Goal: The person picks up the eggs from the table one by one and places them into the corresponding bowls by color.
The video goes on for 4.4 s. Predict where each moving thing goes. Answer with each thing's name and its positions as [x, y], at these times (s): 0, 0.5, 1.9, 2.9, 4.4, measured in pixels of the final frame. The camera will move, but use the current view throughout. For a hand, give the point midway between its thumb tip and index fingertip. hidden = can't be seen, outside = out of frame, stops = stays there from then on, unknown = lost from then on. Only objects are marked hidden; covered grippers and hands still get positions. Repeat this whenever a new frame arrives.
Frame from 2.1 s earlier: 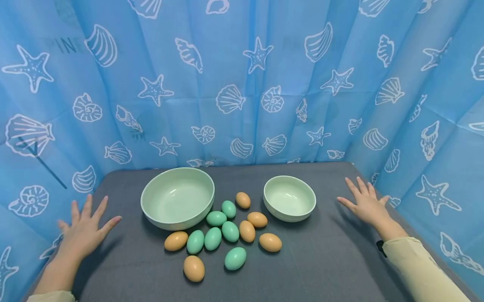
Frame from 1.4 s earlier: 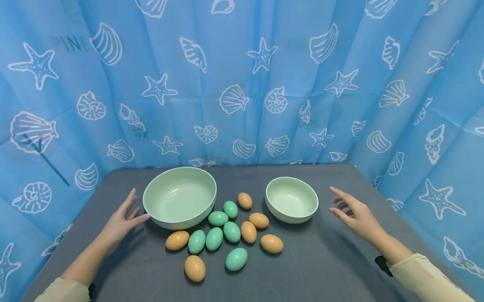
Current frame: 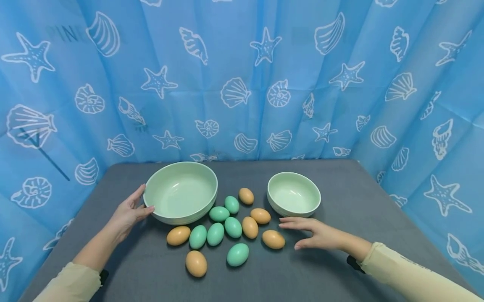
brown egg: [273, 239] [273, 239] [268, 228] [250, 205] [220, 186]
right hand: [291, 237] [280, 240] [271, 230] [254, 205] [223, 184]

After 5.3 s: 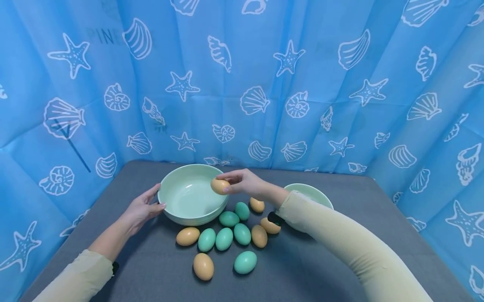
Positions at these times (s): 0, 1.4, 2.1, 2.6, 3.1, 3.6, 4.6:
brown egg: [221, 186] [198, 189] [195, 197] [193, 204] stops
right hand: [225, 184] [201, 189] [199, 196] [197, 201] [198, 200] [205, 192] [249, 189]

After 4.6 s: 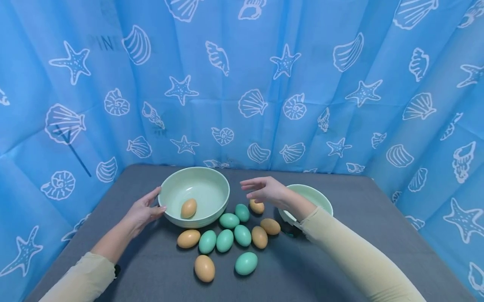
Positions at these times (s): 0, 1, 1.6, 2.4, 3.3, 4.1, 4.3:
brown egg: [270, 226] [270, 226] [270, 226] [270, 227] [268, 222] [263, 211] [259, 207]
right hand: [248, 190] [267, 213] [269, 222] [271, 229] [270, 224] [266, 209] [263, 205]

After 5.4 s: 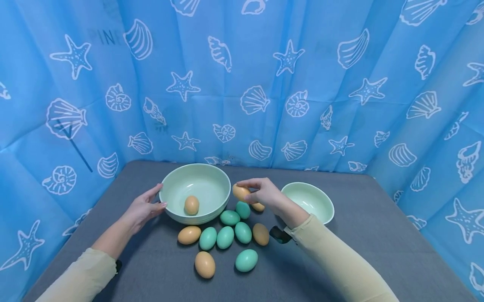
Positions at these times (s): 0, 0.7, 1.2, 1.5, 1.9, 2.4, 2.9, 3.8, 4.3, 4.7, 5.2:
brown egg: [241, 193] [229, 189] [222, 186] [216, 185] [208, 185] [203, 184] [201, 187] [202, 191] [202, 193] [197, 193] [197, 193]
right hand: [245, 191] [234, 187] [226, 183] [220, 183] [212, 182] [206, 181] [203, 185] [206, 187] [206, 188] [209, 184] [223, 181]

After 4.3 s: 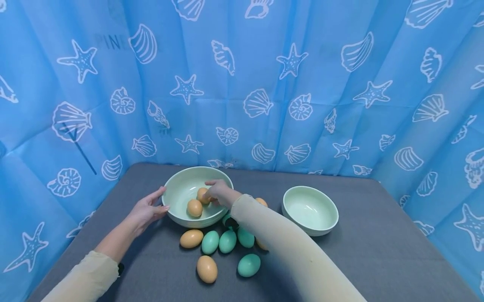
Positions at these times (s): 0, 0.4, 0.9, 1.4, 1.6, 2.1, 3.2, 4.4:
right hand: [208, 191] [212, 187] [225, 184] [242, 189] [248, 193] [258, 207] [268, 237] [266, 240]

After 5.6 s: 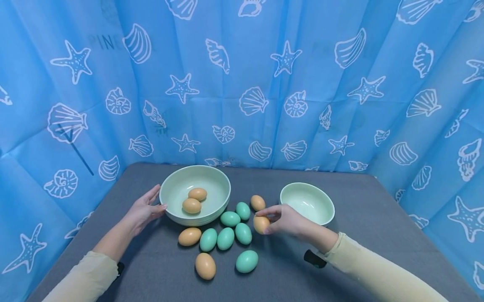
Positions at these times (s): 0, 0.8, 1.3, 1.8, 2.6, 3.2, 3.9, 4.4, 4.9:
brown egg: [262, 224] [251, 213] [240, 203] [227, 196] [216, 190] [209, 197] [205, 198] [203, 201] [201, 202]
right hand: [264, 224] [254, 211] [243, 201] [230, 193] [219, 188] [212, 196] [206, 198] [204, 200] [204, 202]

